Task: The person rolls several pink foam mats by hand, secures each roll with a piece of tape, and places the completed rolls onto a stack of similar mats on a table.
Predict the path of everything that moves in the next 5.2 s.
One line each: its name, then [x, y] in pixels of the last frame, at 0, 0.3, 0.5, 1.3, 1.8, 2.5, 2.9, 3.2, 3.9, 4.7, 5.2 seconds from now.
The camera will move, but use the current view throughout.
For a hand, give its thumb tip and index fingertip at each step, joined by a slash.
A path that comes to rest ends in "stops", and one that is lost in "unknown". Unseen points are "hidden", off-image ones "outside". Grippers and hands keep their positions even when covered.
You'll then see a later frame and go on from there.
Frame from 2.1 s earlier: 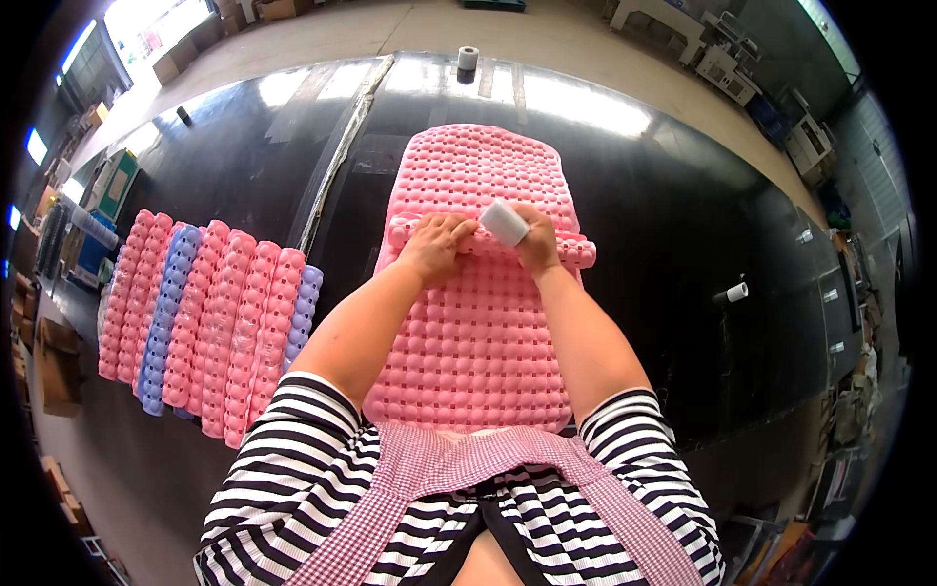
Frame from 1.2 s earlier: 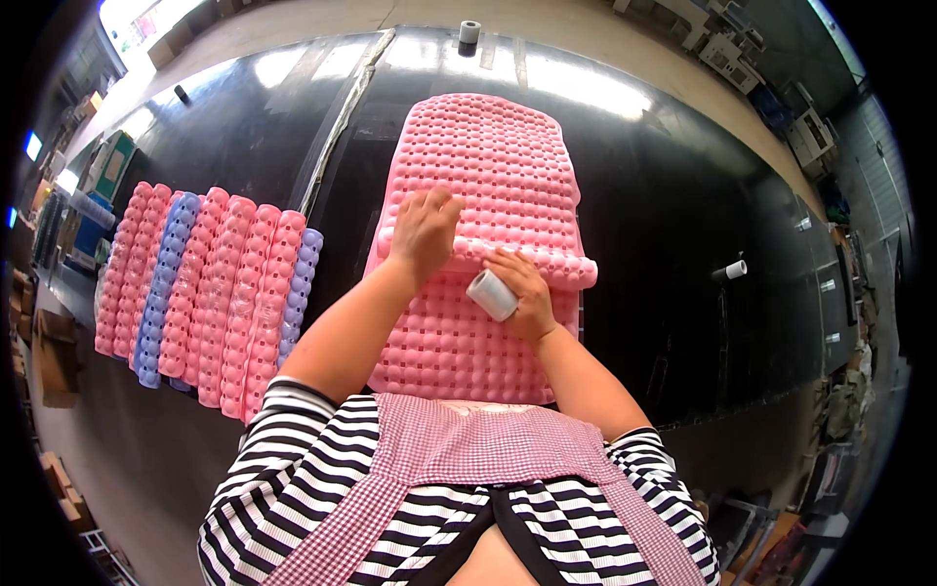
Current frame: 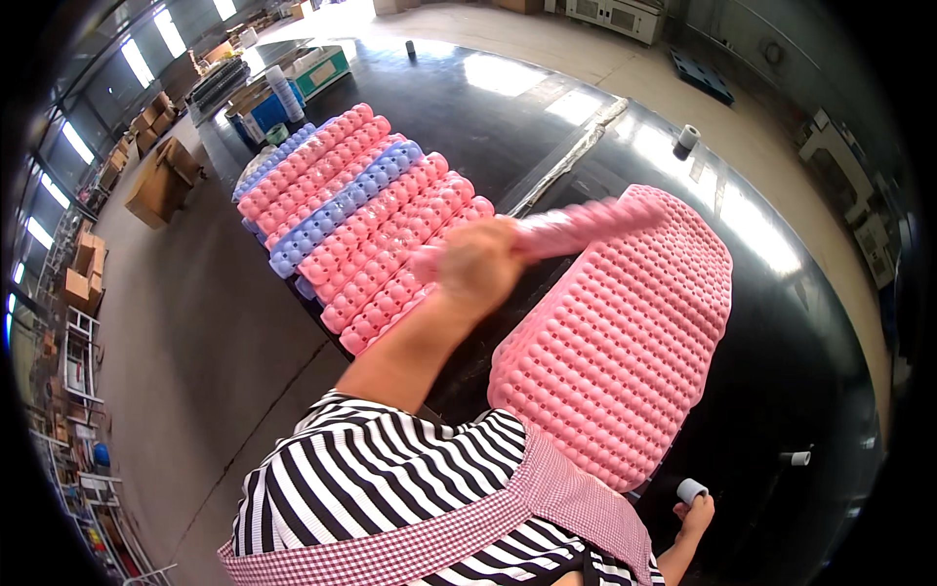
pink foam mat: [539, 236] [388, 206] stops
pink foam mat: [622, 325] [622, 325] [622, 325] [632, 335] [699, 346] [634, 334] [626, 334] [627, 332] [623, 338] [624, 336] [626, 326]
left hand: [529, 255]/[516, 239] [387, 230]/[372, 215] [421, 256]/[421, 236] [533, 377]/[536, 357] [558, 236]/[564, 211] [567, 359]/[577, 343] [515, 434]/[536, 419] [533, 411]/[543, 404] [517, 418]/[539, 416] [534, 406]/[541, 394] [541, 387]/[554, 379]
right hand: [697, 494]/[693, 491] [706, 484]/[697, 487] [702, 482]/[714, 482] [644, 457]/[654, 454] [809, 539]/[836, 489] [632, 455]/[646, 440] [585, 479]/[596, 461] [607, 454]/[612, 456] [604, 472]/[601, 460] [610, 458]/[617, 454] [622, 445]/[628, 432]

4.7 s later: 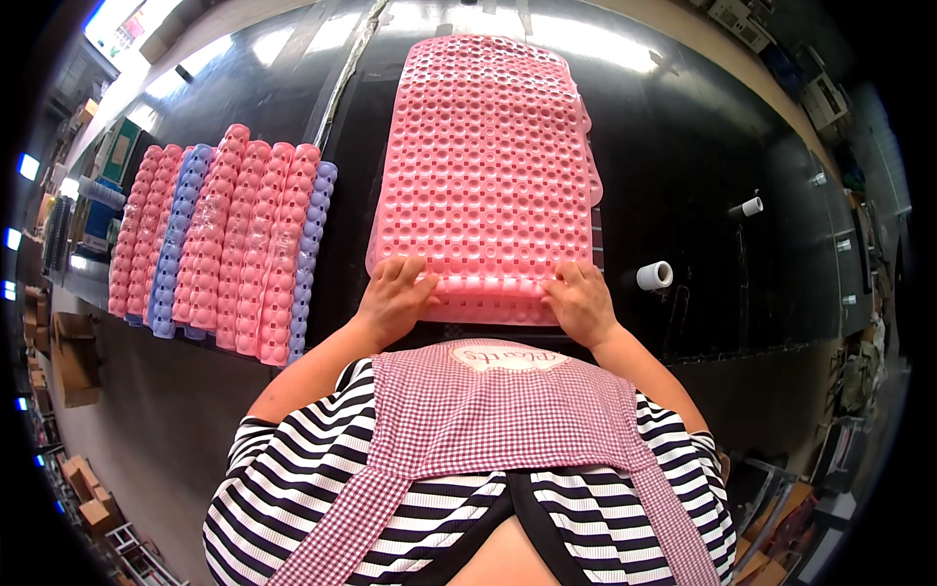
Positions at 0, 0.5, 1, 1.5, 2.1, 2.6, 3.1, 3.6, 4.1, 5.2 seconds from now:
pink foam mat: [488, 179] [485, 169] [487, 136] [492, 134] [485, 190] [482, 161] [487, 137] [491, 171] [479, 185] [486, 237]
left hand: [436, 292]/[433, 277] [432, 272]/[438, 256] [482, 197]/[455, 155] [478, 190]/[470, 176] [468, 262]/[470, 243] [484, 217]/[485, 200] [494, 162]/[485, 139] [473, 217]/[486, 197] [484, 178]/[481, 164] [462, 267]/[480, 235]
right hand: [547, 297]/[550, 288] [551, 277]/[547, 262] [530, 204]/[541, 161] [530, 202]/[533, 187] [531, 265]/[536, 249] [510, 210]/[506, 187] [506, 189]/[503, 159] [513, 219]/[508, 197] [506, 230]/[505, 203] [502, 269]/[499, 225]

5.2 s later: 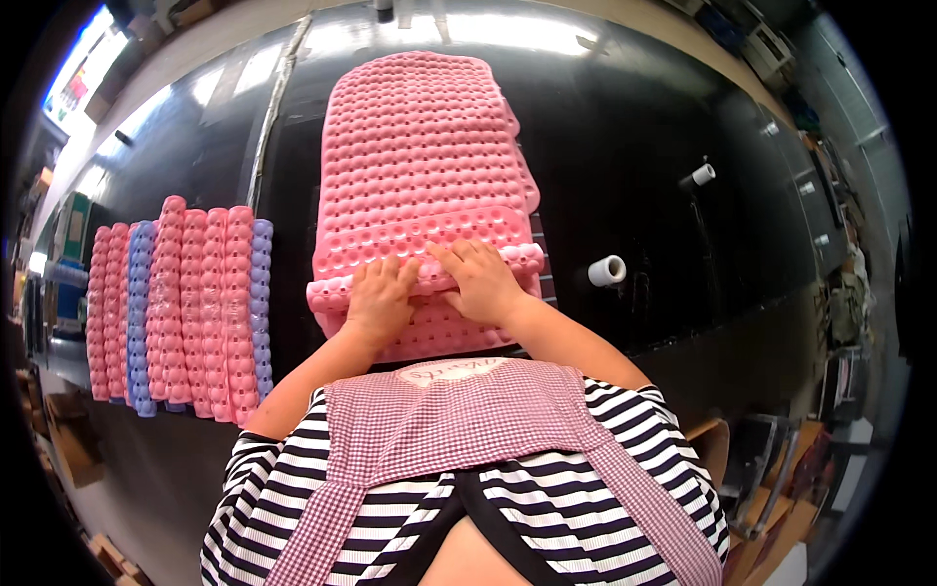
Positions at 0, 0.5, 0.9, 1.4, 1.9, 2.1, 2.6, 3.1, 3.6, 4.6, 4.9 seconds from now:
pink foam mat: [425, 267] [420, 296] [416, 288] [418, 274] [417, 275] [413, 277] [410, 283] [418, 291] [406, 235] [418, 198] [423, 229]
white roll of tape: [606, 271] [606, 271] [606, 271] [607, 271] [555, 248] [447, 276] [435, 306] [428, 335] [414, 255] [423, 217] [432, 302]
left hand: [407, 300]/[418, 266] [416, 321]/[420, 288] [422, 318]/[425, 280] [420, 302]/[432, 268] [418, 302]/[429, 267] [427, 305]/[425, 259] [432, 292]/[432, 285] [404, 274]/[396, 254] [394, 263]/[384, 216] [400, 224]/[404, 202] [399, 221]/[395, 217]
right hand: [446, 295]/[434, 252] [504, 300]/[489, 278] [510, 292]/[487, 269] [613, 247]/[608, 227] [557, 231]/[551, 239] [447, 274]/[443, 266] [426, 303]/[425, 266] [426, 319]/[440, 240] [419, 254]/[408, 234] [425, 229]/[411, 213] [437, 303]/[425, 273]

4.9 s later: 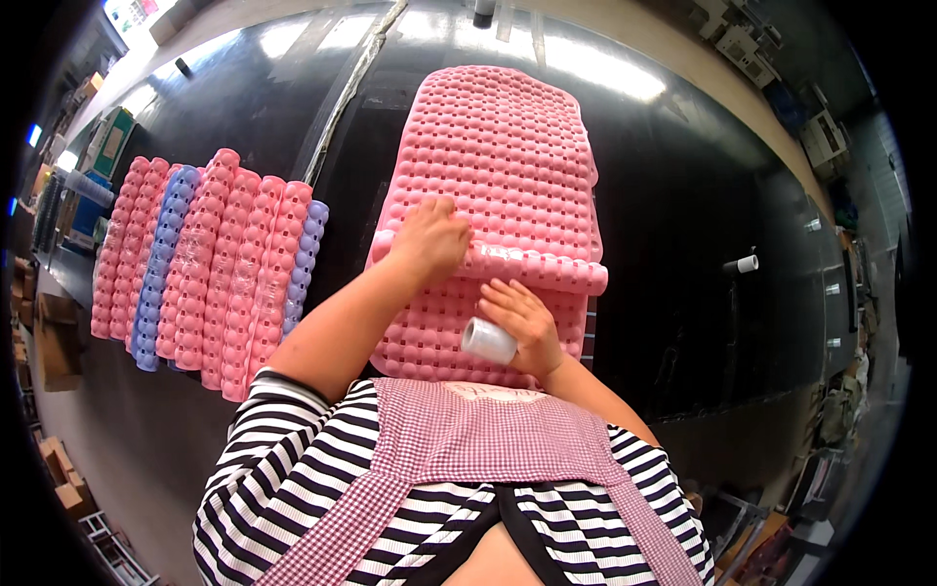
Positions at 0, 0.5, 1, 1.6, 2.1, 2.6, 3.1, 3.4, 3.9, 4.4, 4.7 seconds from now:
pink foam mat: [490, 259] [505, 199] [507, 223] [491, 242] [499, 194] [476, 192] [175, 241] stops
pink foam mat: [492, 217] [492, 217] [492, 217] [492, 217] [492, 217] [492, 217] [492, 217] [492, 217] [487, 226] [491, 217] [506, 232]
white roll of tape: [489, 341] [522, 175] [512, 263] [497, 289] [501, 210] [613, 319] [644, 347] [646, 359] stops
left hand: [465, 242]/[462, 236] [470, 225]/[487, 202] [481, 241]/[484, 210] [464, 207]/[466, 193] [472, 204]/[478, 174] [473, 212]/[460, 185] [184, 261]/[173, 247] [337, 281]/[342, 274] [423, 374]/[425, 356] [372, 320]/[375, 318] [334, 314]/[319, 301]
right hand: [486, 337]/[483, 305] [512, 171]/[504, 170] [502, 263]/[503, 232] [489, 285]/[485, 259] [494, 211]/[489, 197] [617, 317]/[615, 307] [657, 334]/[647, 344] [620, 347]/[622, 336] [528, 383]/[529, 366] [591, 357]/[583, 344] [689, 341]/[693, 329]

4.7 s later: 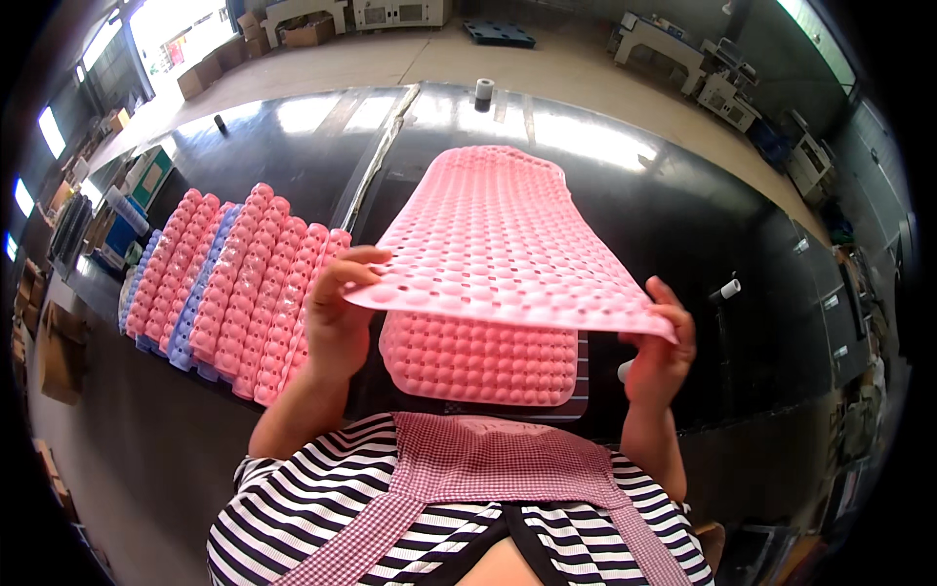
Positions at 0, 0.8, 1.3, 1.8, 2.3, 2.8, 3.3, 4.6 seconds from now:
pink foam mat: [501, 242] [487, 256] [485, 269] [492, 276] [494, 272] [491, 279] [492, 278] [491, 250]
left hand: [382, 296]/[374, 283] [452, 237]/[466, 213] [401, 337]/[392, 313] [406, 347]/[399, 324] [430, 361]/[432, 334] [440, 389]/[455, 379] [438, 373]/[442, 366] [483, 317]/[469, 274]
right hand: [654, 320]/[655, 310] [523, 305]/[513, 273] [553, 338]/[558, 315] [561, 371]/[573, 339] [564, 364]/[561, 339] [531, 395]/[526, 385] [534, 387]/[532, 377] [520, 328]/[533, 289]

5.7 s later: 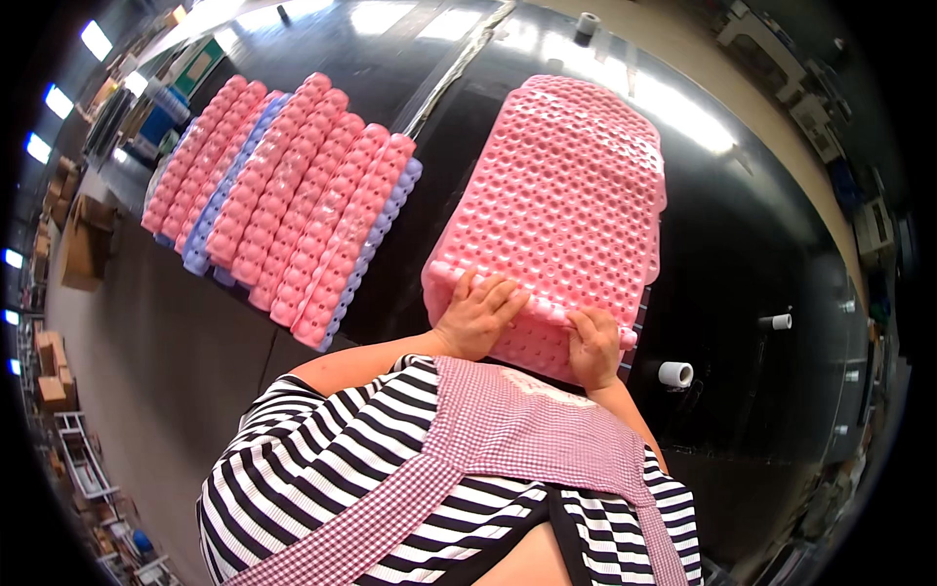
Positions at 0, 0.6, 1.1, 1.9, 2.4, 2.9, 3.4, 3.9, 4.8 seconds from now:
pink foam mat: [553, 231] [563, 196] [570, 187] [563, 216] [563, 212] [545, 258] [561, 227] [559, 233] [546, 288]
white roll of tape: [675, 375] [675, 375] [675, 375] [675, 375] [675, 375] [675, 375] [675, 375] [675, 375] [572, 296]
left hand: [508, 325]/[522, 296] [565, 215]/[567, 204] [557, 238]/[576, 217] [556, 273]/[577, 245] [551, 239]/[570, 212] [528, 296]/[547, 281] [567, 253]/[571, 240] [545, 254]/[570, 223] [529, 314]/[551, 271]
right hand: [567, 328]/[569, 318] [569, 275]/[581, 241] [584, 254]/[587, 225] [596, 228]/[601, 209] [591, 269]/[594, 231] [566, 324]/[587, 294] [591, 236]/[603, 214] [660, 323]/[670, 310] [567, 288]/[566, 283]

